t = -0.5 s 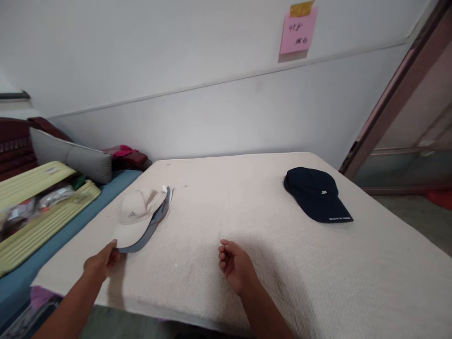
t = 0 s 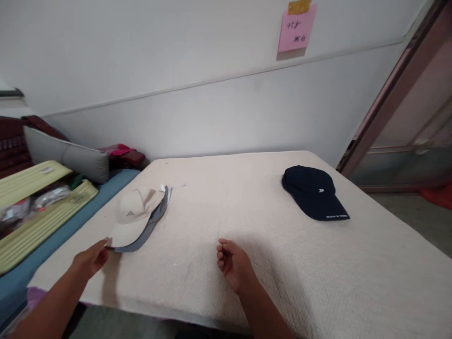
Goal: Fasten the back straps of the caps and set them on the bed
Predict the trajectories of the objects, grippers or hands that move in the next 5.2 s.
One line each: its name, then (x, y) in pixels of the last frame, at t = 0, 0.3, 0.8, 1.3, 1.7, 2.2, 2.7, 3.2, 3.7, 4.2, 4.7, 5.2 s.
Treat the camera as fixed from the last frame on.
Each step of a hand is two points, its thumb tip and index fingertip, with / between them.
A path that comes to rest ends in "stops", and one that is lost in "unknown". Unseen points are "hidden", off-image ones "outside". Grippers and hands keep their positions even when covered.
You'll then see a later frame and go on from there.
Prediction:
beige baseball cap: (134, 211) (134, 209) (166, 188) (245, 217) (246, 246) (231, 270) (243, 284) (244, 282) (243, 286) (246, 288) (237, 280) (238, 279)
right hand: (223, 244)/(222, 240) (223, 244)/(222, 240) (223, 241)/(222, 239) (267, 218)/(256, 213) (277, 240)/(264, 228) (281, 260)/(261, 254) (266, 255)/(254, 244) (275, 246)/(265, 232) (270, 239)/(261, 236) (254, 238)/(250, 235) unknown

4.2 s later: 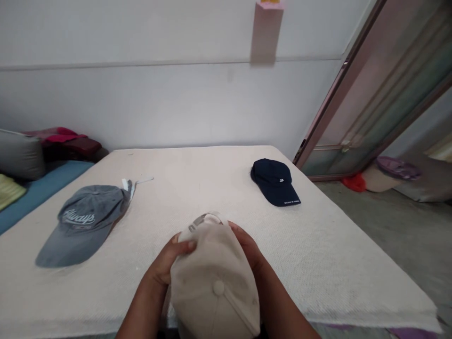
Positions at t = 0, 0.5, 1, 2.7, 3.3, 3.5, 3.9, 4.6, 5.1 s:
beige baseball cap: (214, 281) (205, 274) (207, 273) (203, 273) (209, 279) (207, 283) (198, 287) (194, 297) (199, 303)
left hand: (195, 244)/(201, 235) (181, 230)/(191, 226) (184, 228)/(189, 223) (180, 220)/(184, 218) (190, 230)/(192, 222) (191, 231)/(194, 223) (184, 229)/(191, 222) (184, 236)/(188, 234) (195, 240)/(198, 245)

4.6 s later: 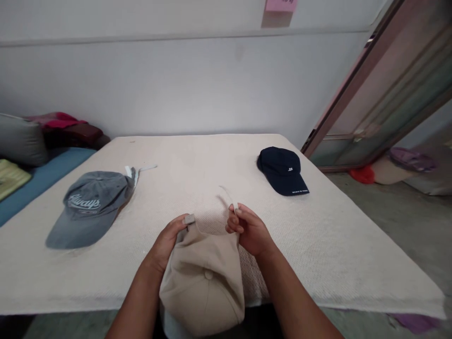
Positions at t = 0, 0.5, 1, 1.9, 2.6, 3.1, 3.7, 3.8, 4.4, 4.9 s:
beige baseball cap: (203, 281) (208, 287) (208, 289) (209, 289) (210, 291) (212, 292) stops
left hand: (191, 222)/(195, 220) (202, 226)/(205, 231) (204, 226)/(208, 229) (207, 226)/(208, 231) (211, 229)/(211, 232) (213, 233)/(213, 234) (217, 232)/(212, 241) (217, 230)/(212, 240) (215, 233)/(214, 240) (219, 234)/(217, 241)
right hand: (236, 210)/(232, 209) (240, 207)/(234, 213) (220, 226)/(221, 235) (225, 226)/(225, 235) (222, 226)/(224, 239) (223, 230)/(227, 238) (223, 232)/(231, 240) (223, 232)/(229, 241) stops

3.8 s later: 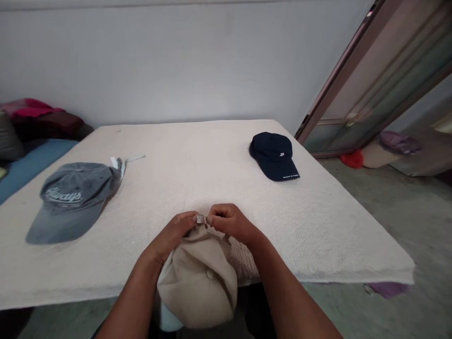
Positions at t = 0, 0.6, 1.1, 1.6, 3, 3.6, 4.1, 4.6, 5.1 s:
left hand: (203, 217)/(198, 227) (202, 220)/(200, 227) (205, 221)/(203, 228) (204, 222)/(206, 228) (206, 220)/(205, 228) (202, 215)/(193, 216) (201, 216)/(195, 216) (203, 224)/(201, 221) (209, 227)/(205, 222)

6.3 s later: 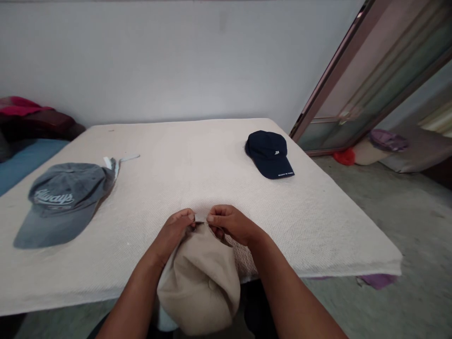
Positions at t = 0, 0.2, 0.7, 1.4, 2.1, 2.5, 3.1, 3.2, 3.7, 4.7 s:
beige baseball cap: (199, 281) (201, 279) (203, 279) (202, 281) (203, 281) (205, 282) (203, 284) (204, 284) (204, 286) (202, 272)
left hand: (195, 218)/(192, 225) (196, 222)/(193, 225) (198, 221)/(197, 223) (200, 223)/(192, 227) (201, 224)/(198, 225) (203, 221)/(196, 225) (201, 234)/(200, 222) (201, 232)/(201, 222) (204, 226)/(201, 225) (188, 211)/(196, 216)
right hand: (207, 219)/(213, 224) (208, 213)/(215, 219) (204, 231)/(206, 229) (210, 219)/(215, 221) (205, 219)/(212, 221) (202, 221)/(212, 224) (202, 225)/(208, 227) (202, 226)/(209, 228) (202, 228)/(211, 233) (209, 212)/(212, 220)

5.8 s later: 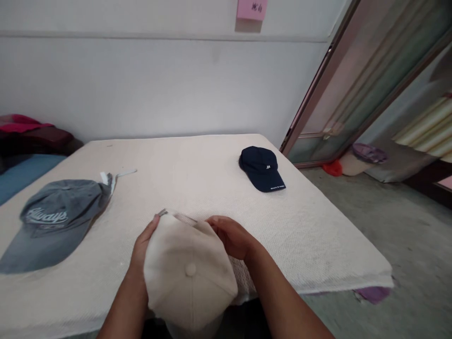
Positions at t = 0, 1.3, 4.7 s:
beige baseball cap: (189, 270) (222, 208) (234, 172)
left hand: (163, 219)/(174, 221) (206, 217)/(212, 209) (234, 191)/(236, 191)
right hand: (212, 222)/(208, 230) (250, 203)/(241, 200) (248, 253)/(245, 248)

